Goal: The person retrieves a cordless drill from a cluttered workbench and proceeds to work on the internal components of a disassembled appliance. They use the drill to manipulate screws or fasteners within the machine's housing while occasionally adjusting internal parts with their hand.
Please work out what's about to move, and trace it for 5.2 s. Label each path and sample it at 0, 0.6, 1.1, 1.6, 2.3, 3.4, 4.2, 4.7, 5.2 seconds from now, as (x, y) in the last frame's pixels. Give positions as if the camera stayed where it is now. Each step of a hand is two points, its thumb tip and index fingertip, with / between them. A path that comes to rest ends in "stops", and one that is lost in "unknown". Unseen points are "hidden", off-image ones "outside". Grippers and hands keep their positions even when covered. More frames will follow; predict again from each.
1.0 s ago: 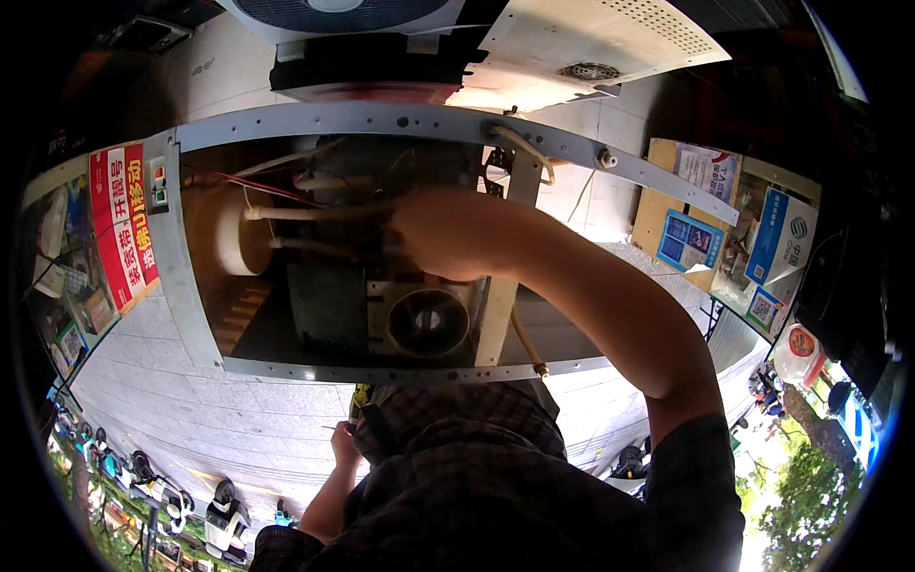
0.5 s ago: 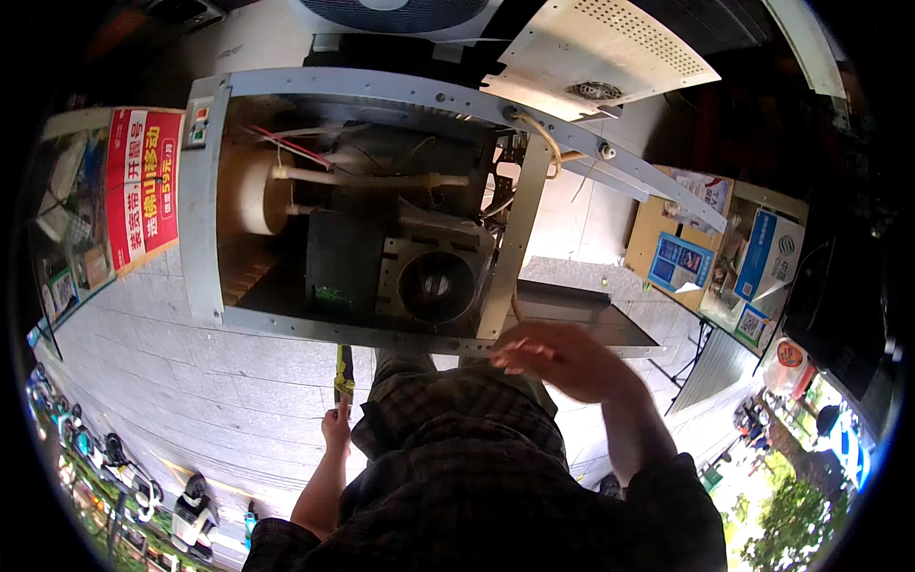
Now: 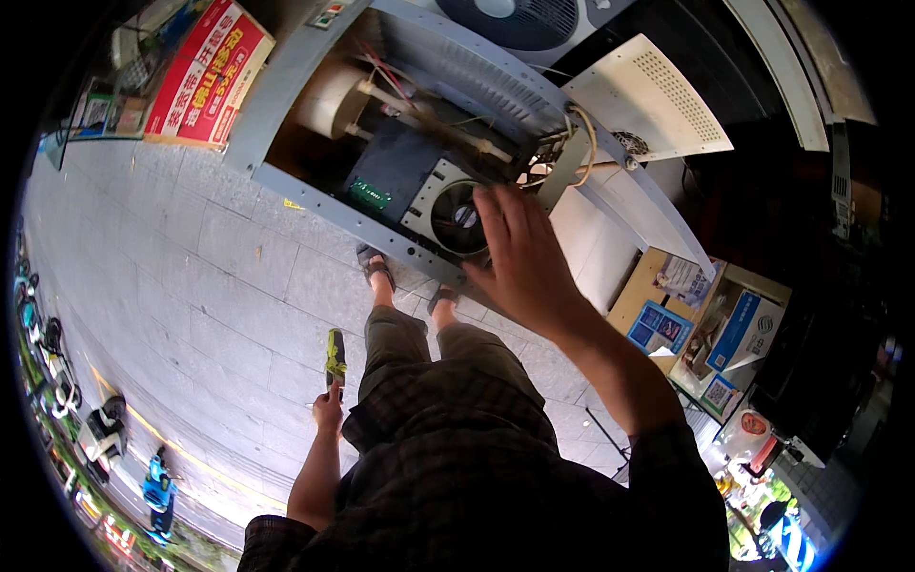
yellow-green and black hand tool: (335, 362) (341, 370) (343, 371) (341, 374) (337, 376) (341, 377) (330, 365) (330, 362) (241, 285)
short thin white wire: hidden hidden hidden hidden (305, 413) (308, 414) hidden hidden (198, 347)
left hand: (336, 382)/(337, 399) (341, 393)/(336, 406) (342, 396)/(335, 407) (341, 398)/(334, 410) (337, 401)/(329, 414) (340, 400)/(334, 412) (326, 389)/(328, 404) (327, 387)/(329, 402) (240, 339)/(235, 336)
right hand: (475, 261)/(485, 191) (466, 245)/(479, 164) (461, 232)/(475, 162) (373, 156)/(400, 135) (371, 154)/(382, 153) (370, 147)/(384, 151) (459, 394)/(450, 392) (506, 381)/(507, 380) (465, 358)/(466, 343)

